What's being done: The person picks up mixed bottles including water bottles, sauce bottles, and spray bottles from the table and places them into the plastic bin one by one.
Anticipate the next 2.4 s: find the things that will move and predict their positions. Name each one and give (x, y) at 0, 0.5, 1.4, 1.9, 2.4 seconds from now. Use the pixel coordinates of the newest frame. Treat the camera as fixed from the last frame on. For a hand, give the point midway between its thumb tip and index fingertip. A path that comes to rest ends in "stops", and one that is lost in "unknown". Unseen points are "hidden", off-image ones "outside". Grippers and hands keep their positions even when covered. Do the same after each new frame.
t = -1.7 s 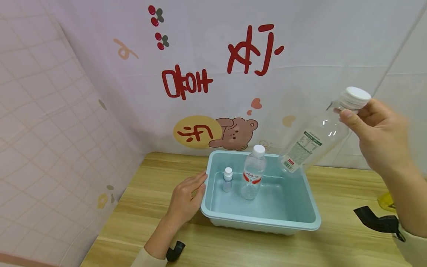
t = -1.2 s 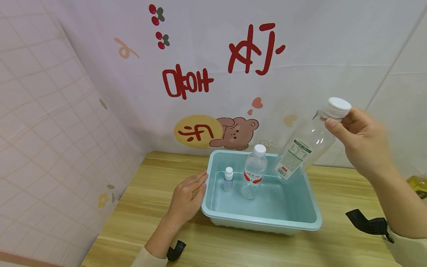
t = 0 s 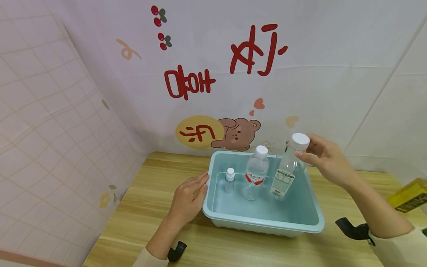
tall clear bottle with white cap and green-white label: (288, 169) (285, 176) stops
right hand: (297, 148) (292, 155) (290, 158) (292, 156) (299, 156)

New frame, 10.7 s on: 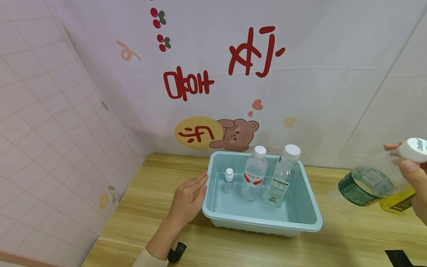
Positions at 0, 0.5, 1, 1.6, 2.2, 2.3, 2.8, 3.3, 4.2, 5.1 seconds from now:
clear water bottle with dark green label: (374, 181) (360, 175) (336, 177) (306, 182) (279, 183) (274, 183) (258, 185) (245, 187) (233, 193) (233, 192)
right hand: (394, 150) (380, 145) (359, 151) (322, 155) (289, 160) (284, 163) (266, 168) (250, 173) (232, 179) (229, 177)

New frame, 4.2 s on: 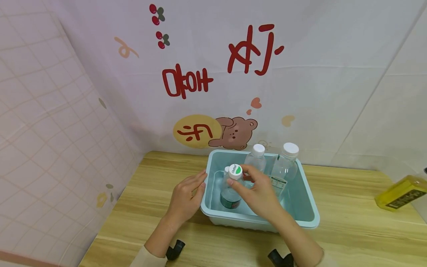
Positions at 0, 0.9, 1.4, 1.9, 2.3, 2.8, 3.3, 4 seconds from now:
right hand: (231, 177) (228, 175) (234, 172) (247, 170) (267, 169) (295, 166) (327, 166) (367, 163)

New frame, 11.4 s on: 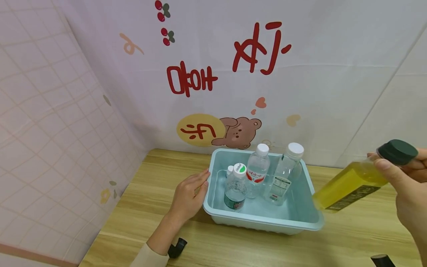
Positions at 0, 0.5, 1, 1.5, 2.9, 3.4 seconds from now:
yellow oil bottle with dark cap: (357, 182) (320, 181) (294, 184) (280, 188) (269, 199) (270, 198)
right hand: (383, 153) (338, 160) (308, 166) (289, 173) (272, 187) (275, 186)

